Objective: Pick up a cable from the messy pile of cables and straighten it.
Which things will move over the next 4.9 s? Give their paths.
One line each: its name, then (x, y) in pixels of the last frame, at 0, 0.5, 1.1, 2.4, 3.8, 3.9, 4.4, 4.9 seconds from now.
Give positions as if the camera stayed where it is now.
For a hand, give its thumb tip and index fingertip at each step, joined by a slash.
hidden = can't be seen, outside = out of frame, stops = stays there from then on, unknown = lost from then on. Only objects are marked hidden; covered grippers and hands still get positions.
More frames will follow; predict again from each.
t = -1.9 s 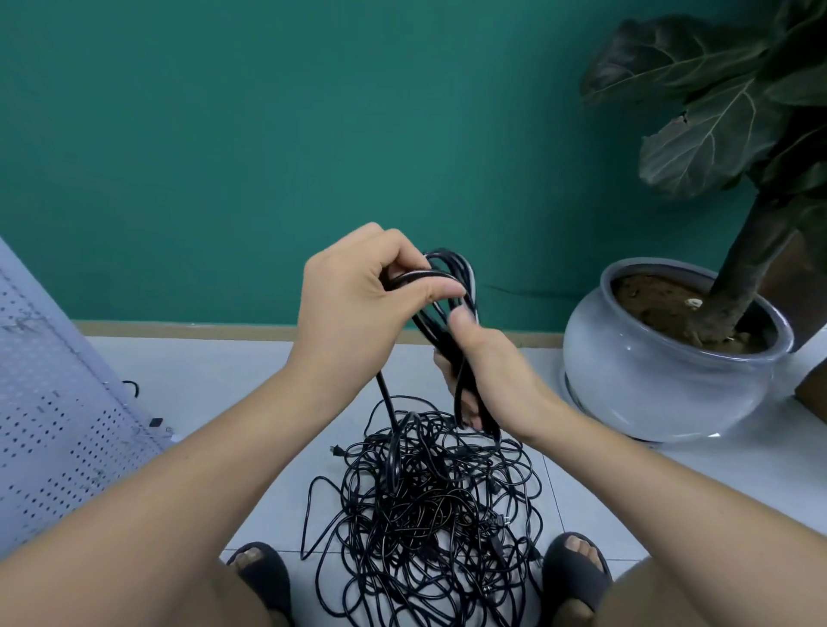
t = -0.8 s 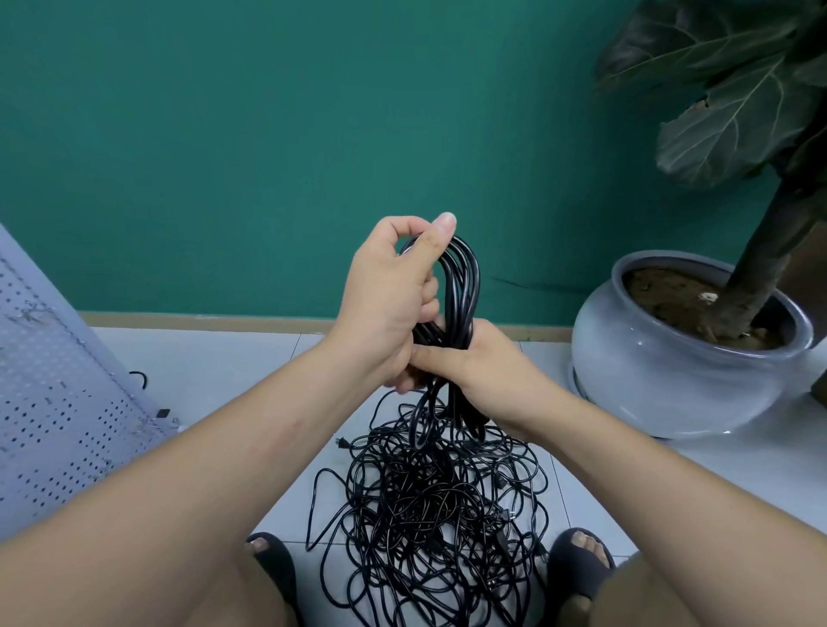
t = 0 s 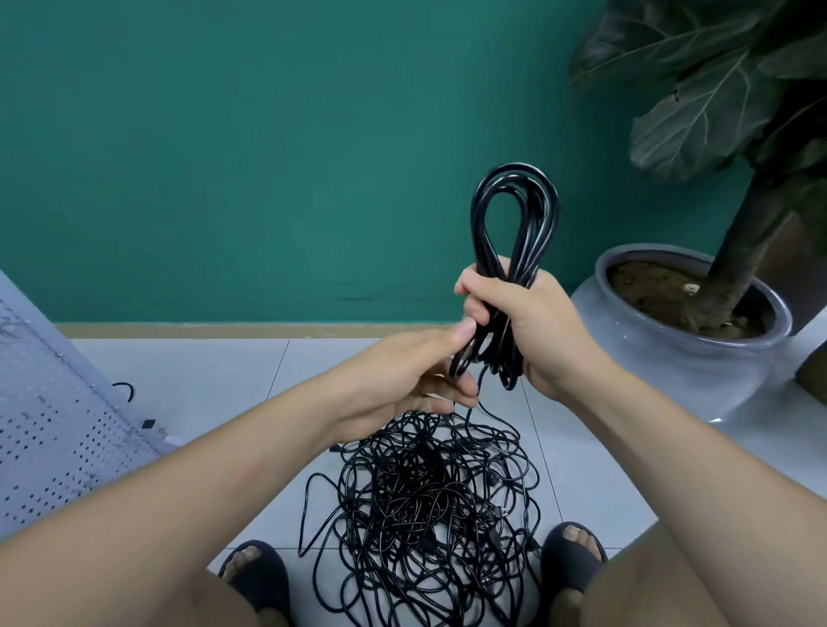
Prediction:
black power cable: (512, 271) (518, 270) (540, 253) (483, 292) (453, 329) (453, 323) (439, 343) (430, 343)
left hand: (470, 323)/(481, 354) (436, 362)/(448, 354) (518, 409)/(522, 430) (421, 329)/(414, 313) (443, 334)/(436, 331) (434, 316)/(435, 314) (394, 272)/(395, 258) (400, 255)/(409, 262)
right hand: (466, 278)/(465, 295) (472, 266)/(469, 285) (498, 236)/(516, 276) (436, 270)/(474, 322) (441, 274)/(448, 358) (439, 277)/(451, 345) (398, 350)/(438, 367) (391, 350)/(410, 367)

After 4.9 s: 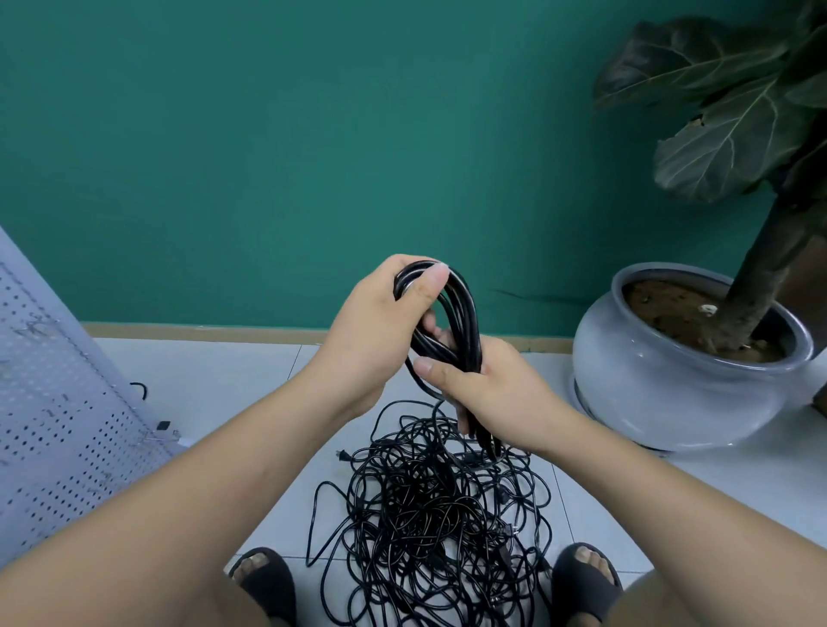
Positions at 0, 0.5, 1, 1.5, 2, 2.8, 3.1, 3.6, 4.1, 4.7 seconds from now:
black power cable: (461, 358) (452, 364) (440, 354) (469, 338) (548, 285) (496, 330) (470, 353) (482, 328) (452, 353) (452, 365)
left hand: (435, 270)/(441, 278) (433, 265)/(412, 283) (428, 245)/(419, 256) (414, 248)/(447, 276) (515, 434)/(527, 466) (478, 342)/(476, 341) (460, 299)/(450, 299) (493, 337)/(467, 343) (451, 289)/(408, 262) (447, 264)/(428, 260)
right hand: (421, 363)/(441, 381) (423, 395)/(427, 387) (420, 363)/(423, 370) (433, 340)/(443, 370) (514, 274)/(511, 303) (452, 332)/(478, 351) (473, 296)/(440, 357) (440, 353)/(455, 363) (423, 359)/(438, 362) (445, 409)/(440, 396)

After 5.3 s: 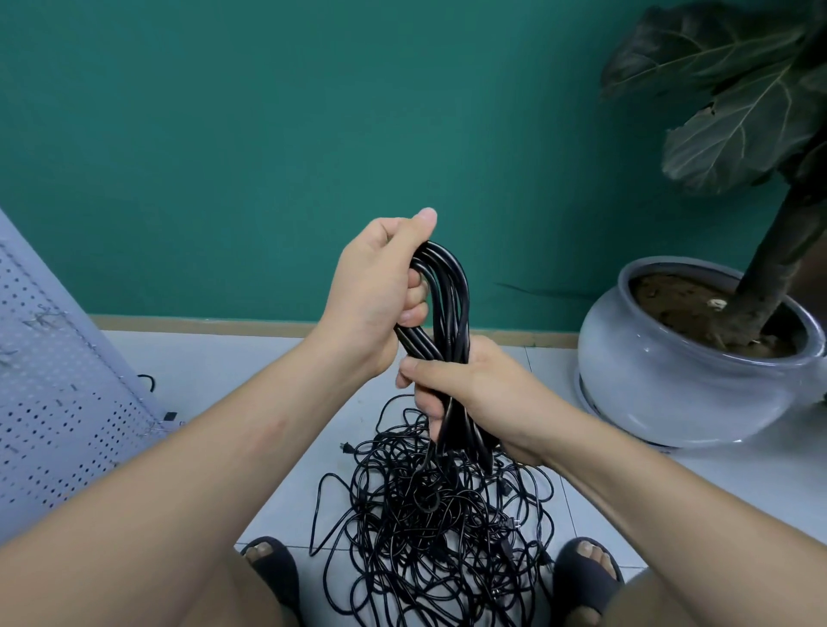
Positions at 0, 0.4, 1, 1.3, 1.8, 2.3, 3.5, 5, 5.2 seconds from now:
black power cable: (451, 350) (505, 308) (580, 260) (520, 293) (459, 355) (459, 366) (450, 377) (519, 291) (555, 277)
left hand: (430, 221)/(410, 248) (446, 293)/(471, 308) (529, 435)/(521, 450) (506, 377)/(506, 378) (458, 277)/(425, 280) (426, 237)/(415, 265) (458, 260)/(435, 273) (500, 409)/(505, 429) (517, 440)/(508, 461)
right hand: (405, 365)/(407, 384) (462, 311)/(469, 337) (548, 251)/(553, 287) (480, 295)/(510, 323) (437, 318)/(436, 377) (430, 327)/(430, 389) (405, 420)/(433, 422) (478, 292)/(479, 329) (515, 273)/(518, 303)

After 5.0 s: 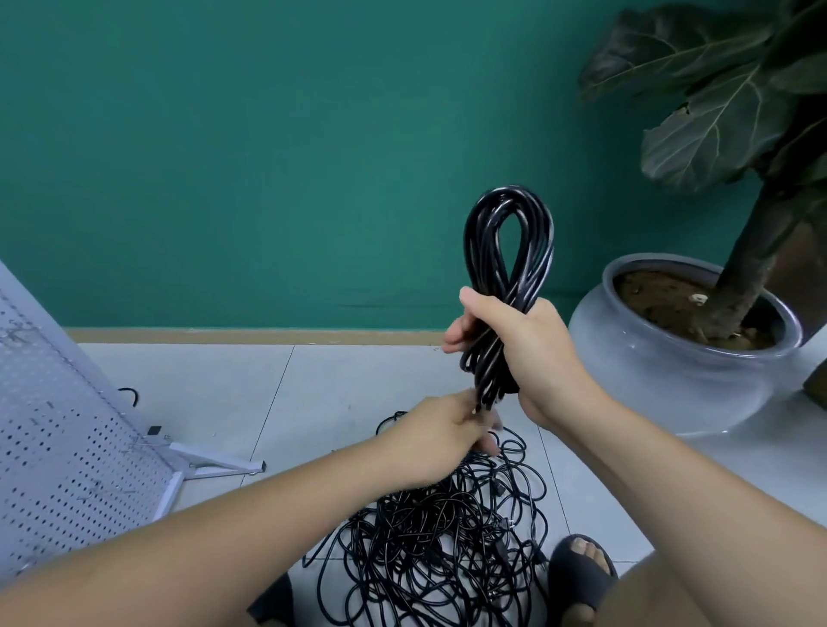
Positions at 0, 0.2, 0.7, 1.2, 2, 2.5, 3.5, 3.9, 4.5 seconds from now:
black power cable: (504, 293) (540, 279) (533, 274) (460, 328) (447, 340) (441, 358) (502, 290) (517, 273) (508, 285)
left hand: (490, 412)/(495, 432) (507, 442)/(498, 464) (485, 400)/(458, 415) (427, 266)/(405, 288) (437, 260)/(378, 236) (436, 260)/(429, 260) (446, 366)/(469, 345) (507, 425)/(506, 450) (494, 350)/(470, 368)
right hand: (463, 295)/(465, 333) (499, 275)/(503, 305) (502, 277)/(517, 314) (474, 269)/(431, 356) (417, 353)/(446, 378) (421, 394)/(415, 394) (478, 334)/(482, 332) (480, 301)/(483, 303) (489, 304)/(499, 310)

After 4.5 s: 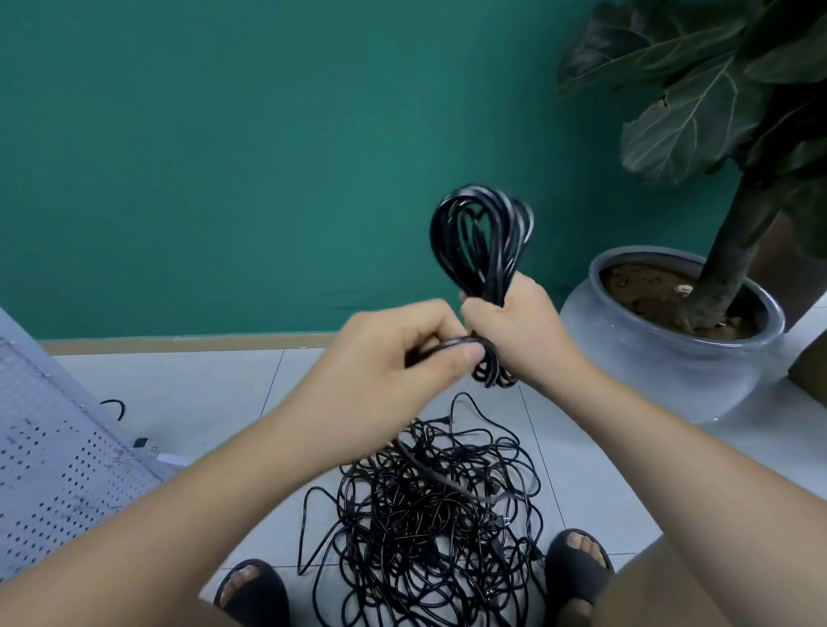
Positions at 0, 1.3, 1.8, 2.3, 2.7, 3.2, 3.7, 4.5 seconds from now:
black power cable: (488, 284) (433, 356) (429, 369) (420, 363) (476, 308) (514, 272) (471, 353) (442, 367)
left hand: (475, 352)/(451, 371) (405, 263)/(376, 250) (425, 270)/(411, 261) (420, 242)/(404, 253) (423, 307)/(454, 336) (486, 427)/(470, 445) (447, 352)/(431, 353) (424, 292)/(370, 276)
right hand: (472, 304)/(482, 309) (410, 332)/(409, 366) (396, 415)/(417, 401) (386, 400)/(401, 414) (434, 336)/(437, 346) (476, 287)/(486, 315) (423, 361)/(442, 383) (428, 400)/(438, 399)

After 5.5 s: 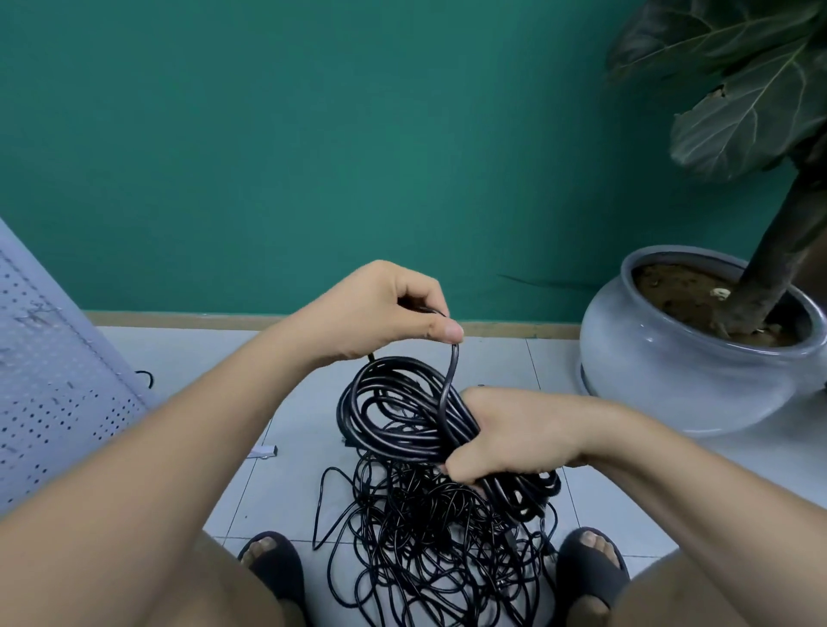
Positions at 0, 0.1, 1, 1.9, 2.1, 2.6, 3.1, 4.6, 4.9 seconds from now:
black power cable: (447, 433) (443, 435) (539, 348) (529, 341) (525, 339) (451, 424) (500, 334) (487, 307) (474, 317)
left hand: (464, 337)/(442, 335) (461, 342)/(442, 347) (502, 380)/(490, 403) (514, 404)/(479, 414) (506, 401)/(471, 408) (465, 364)/(436, 352) (430, 341)/(432, 350) (474, 291)/(413, 248) (467, 283)/(452, 251)
right hand: (456, 471)/(474, 462) (449, 475)/(467, 463) (540, 385)/(557, 391) (525, 365)/(546, 362) (524, 356)/(539, 346) (453, 437)/(463, 423) (494, 369)/(523, 365) (469, 335)/(483, 280) (468, 336)/(458, 289)

